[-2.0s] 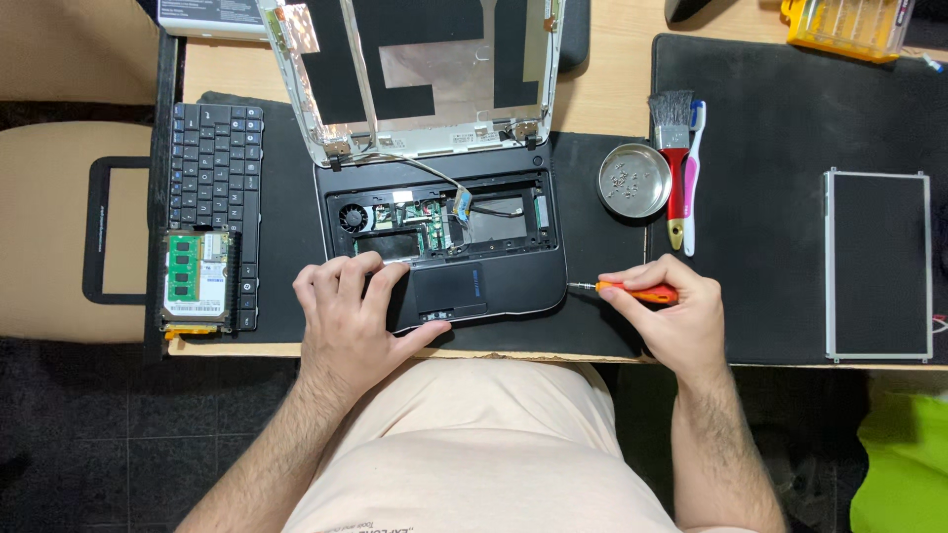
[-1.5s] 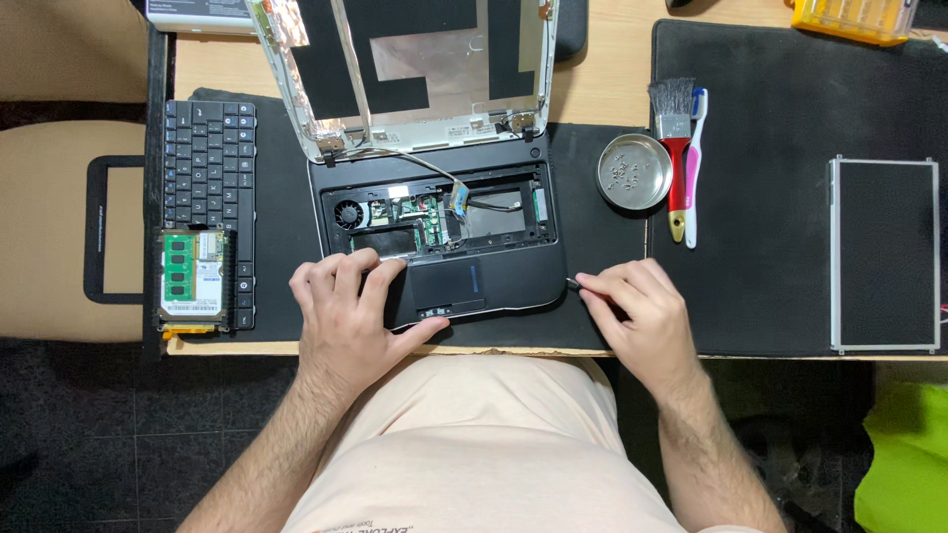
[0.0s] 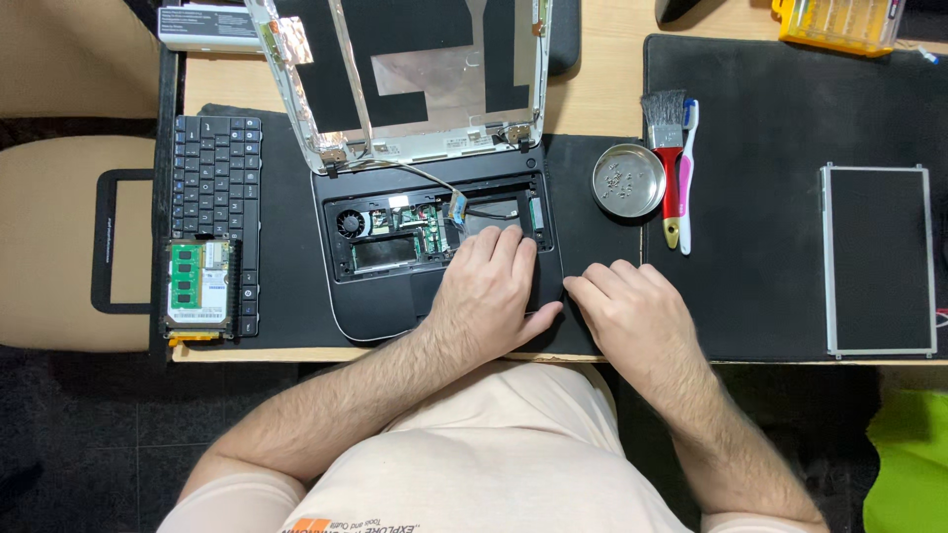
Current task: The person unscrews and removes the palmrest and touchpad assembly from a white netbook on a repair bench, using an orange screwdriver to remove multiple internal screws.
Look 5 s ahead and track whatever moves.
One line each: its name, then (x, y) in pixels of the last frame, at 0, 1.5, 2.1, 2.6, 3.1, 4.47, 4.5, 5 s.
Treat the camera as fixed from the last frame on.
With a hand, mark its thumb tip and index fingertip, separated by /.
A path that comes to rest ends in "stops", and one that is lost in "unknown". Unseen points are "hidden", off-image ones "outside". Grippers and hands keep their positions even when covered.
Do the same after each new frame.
orange screwdriver: hidden (572, 308) hidden hidden (569, 310) (558, 295) (547, 297) (445, 326)
left hand: (552, 305)/(528, 244) (534, 314)/(515, 242) (534, 313)/(517, 243) (532, 314)/(517, 245) (532, 313)/(518, 245) (402, 334)/(336, 270) stops
right hand: (580, 289)/(579, 293) (584, 317)/(574, 316) (578, 319)/(577, 319) (567, 304)/(563, 307) (572, 316)/(568, 318) (530, 304)/(566, 290) (522, 302)/(553, 290) (427, 334)/(439, 317)

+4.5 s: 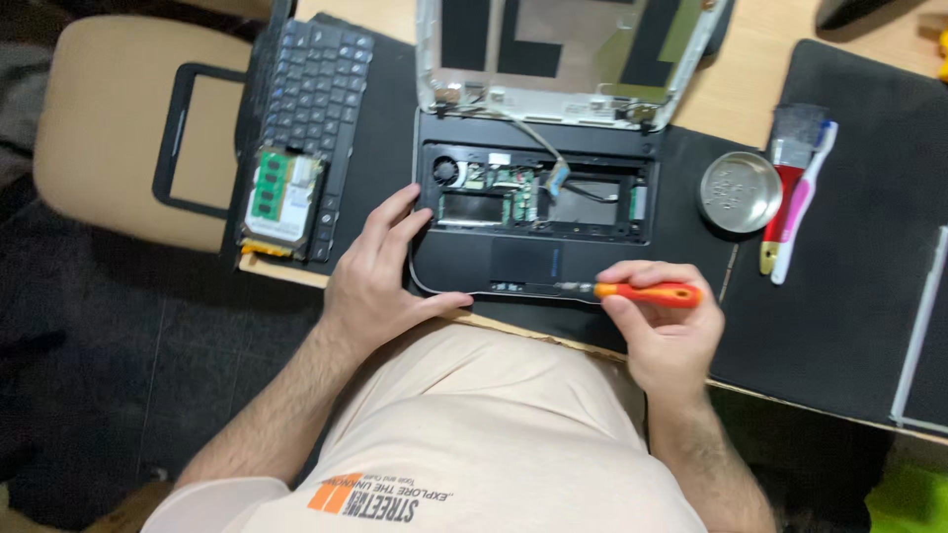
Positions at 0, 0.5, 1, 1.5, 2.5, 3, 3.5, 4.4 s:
orange screwdriver: (634, 292) (524, 297) (527, 303) (513, 318) (501, 352) (519, 360) (474, 263) (422, 258)
left hand: (475, 293)/(427, 213) (468, 298)/(430, 213) (467, 300)/(431, 217) (467, 299)/(433, 217) (458, 295)/(429, 204) (460, 295)/(421, 198) (455, 301)/(403, 213) (466, 310)/(401, 206)
right hand: (606, 290)/(641, 286) (501, 300)/(520, 286) (501, 304)/(526, 292) (491, 315)/(505, 305) (493, 355)/(479, 331) (493, 357)/(489, 349) (455, 276)/(456, 255) (413, 267)/(413, 251)

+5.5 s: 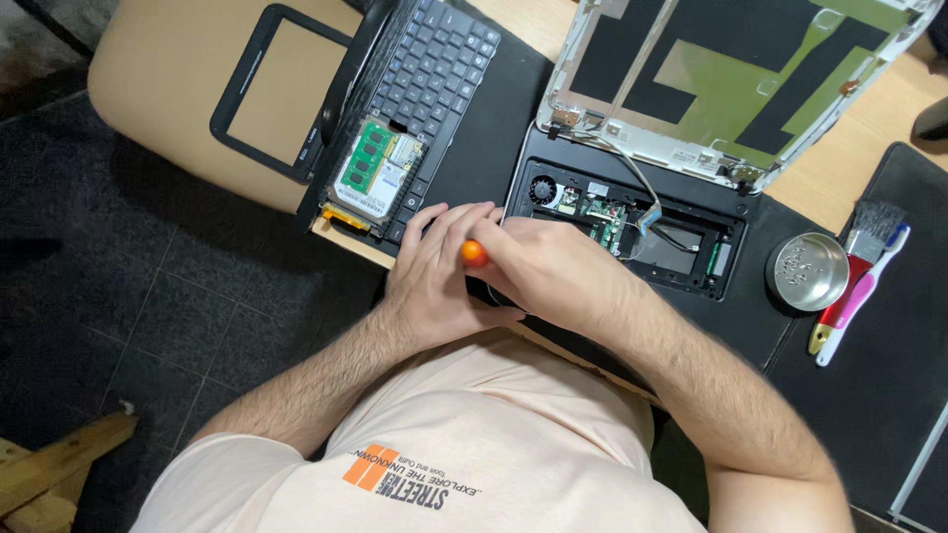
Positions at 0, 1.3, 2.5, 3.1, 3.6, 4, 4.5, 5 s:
orange screwdriver: (476, 255) (538, 186) (498, 147) (536, 125) (534, 150) (502, 145) (531, 88) (532, 121)
left hand: (529, 319)/(489, 211) (537, 336)/(495, 253) (537, 341)/(511, 242) stops
right hand: (475, 263)/(478, 237) (528, 207)/(533, 185) (492, 183)/(499, 154) (523, 155)/(531, 128) (520, 165)/(519, 135) (504, 166)/(506, 134) (518, 120)/(533, 97) (522, 145)/(532, 111)

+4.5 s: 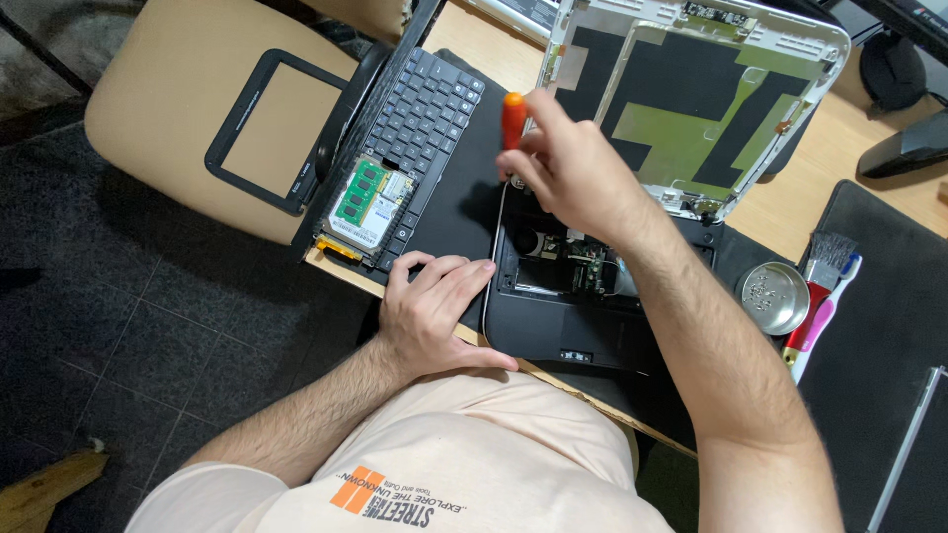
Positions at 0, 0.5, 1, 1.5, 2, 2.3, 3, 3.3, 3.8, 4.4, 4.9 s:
orange screwdriver: (512, 130) (514, 158) (468, 147) (527, 157) (509, 184) (490, 195) (595, 180) (782, 290) (735, 366) (718, 348) (718, 348)
black palmrest and touchpad assembly: (600, 284) (600, 284) (600, 284) (600, 284) (600, 284) (600, 284) (600, 284) (600, 284) (577, 291) stops
left hand: (522, 369)/(490, 270) (521, 365)/(494, 266) (522, 366)/(496, 267) (523, 365)/(490, 274) (522, 365)/(491, 274) (522, 366)/(493, 274) (527, 366)/(495, 274) (525, 366)/(495, 273) (482, 351)/(477, 252) (486, 366)/(478, 251) (491, 353)/(478, 253)
right hand: (501, 159)/(514, 138) (505, 181)/(514, 150) (482, 175)/(480, 145) (514, 182)/(528, 164) (503, 207)/(510, 175) (491, 213)/(493, 190) (574, 208)/(582, 184) (768, 299)/(743, 296) (720, 374)/(697, 360) (680, 354)/(710, 340) (582, 388)/(603, 319)

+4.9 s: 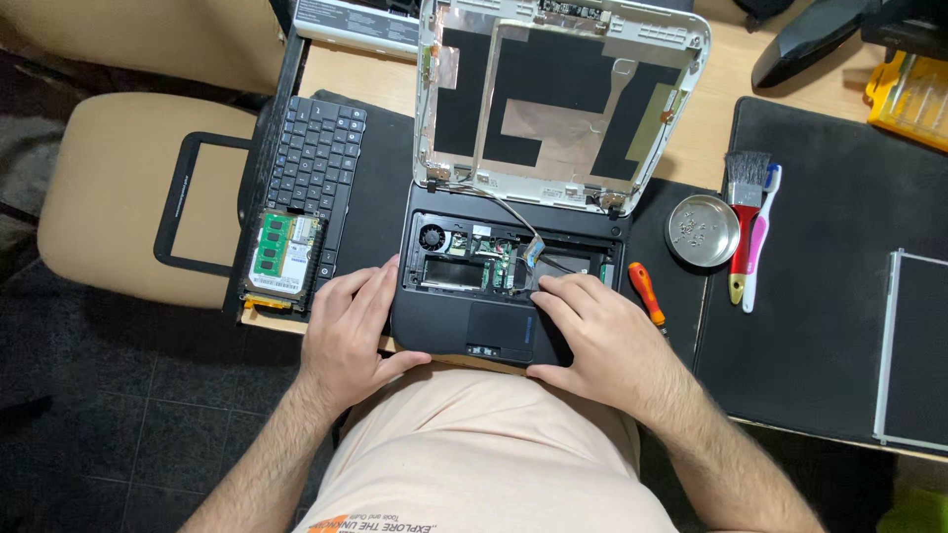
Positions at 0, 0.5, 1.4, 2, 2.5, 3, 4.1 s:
black palmrest and touchpad assembly: (510, 277) (507, 278) (508, 277) (511, 281) (511, 281) (520, 289) (514, 307)
left hand: (437, 360)/(398, 269) (438, 360)/(398, 268) (436, 362)/(399, 268) (438, 369)/(399, 271) (439, 365)/(401, 273) (443, 374)/(404, 278) (424, 398)/(396, 296)
right hand: (538, 369)/(537, 297) (537, 370)/(536, 299) (558, 375)/(552, 302) (560, 379)/(554, 309) (560, 378)/(552, 309) (569, 387)/(555, 316) (561, 413)/(555, 332)

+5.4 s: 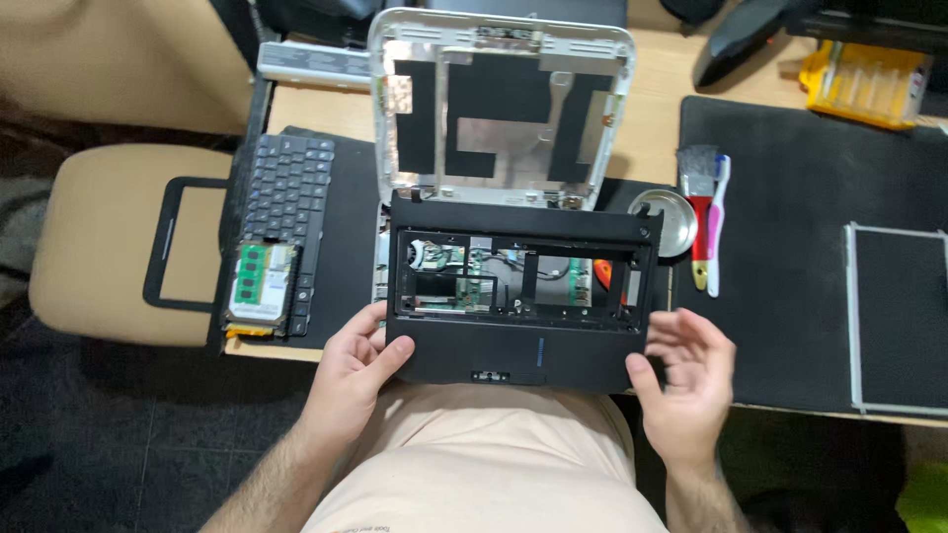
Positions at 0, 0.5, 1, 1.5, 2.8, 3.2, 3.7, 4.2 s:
black palmrest and touchpad assembly: (518, 293) (624, 282) (834, 228) (866, 173) (798, 171) (802, 167) (819, 175) (810, 172)
pink and white toothbrush: (717, 225) (717, 225) (707, 227) (698, 229) (662, 267) (671, 222) stops
red-handled paintbrush: (698, 213) (698, 213) (698, 213) (688, 214) (648, 218) (650, 216) stops
round metal tin of screws: (664, 222) (664, 222) (664, 222) hidden (611, 208) (615, 209) (632, 217) (632, 217)
left hand: (407, 343)/(393, 302) (501, 280)/(517, 247) (722, 275)/(753, 231) (703, 270)/(707, 222) (732, 238)/(715, 189) (720, 242)/(725, 184) (596, 371)/(567, 372) (586, 395)/(561, 388)
right hand: (637, 355)/(684, 316) (717, 349)/(726, 310) (941, 290)/outside outside (893, 219)/(914, 197) (894, 224)/(924, 195) (702, 262)/(699, 255) (818, 256)/(795, 177)

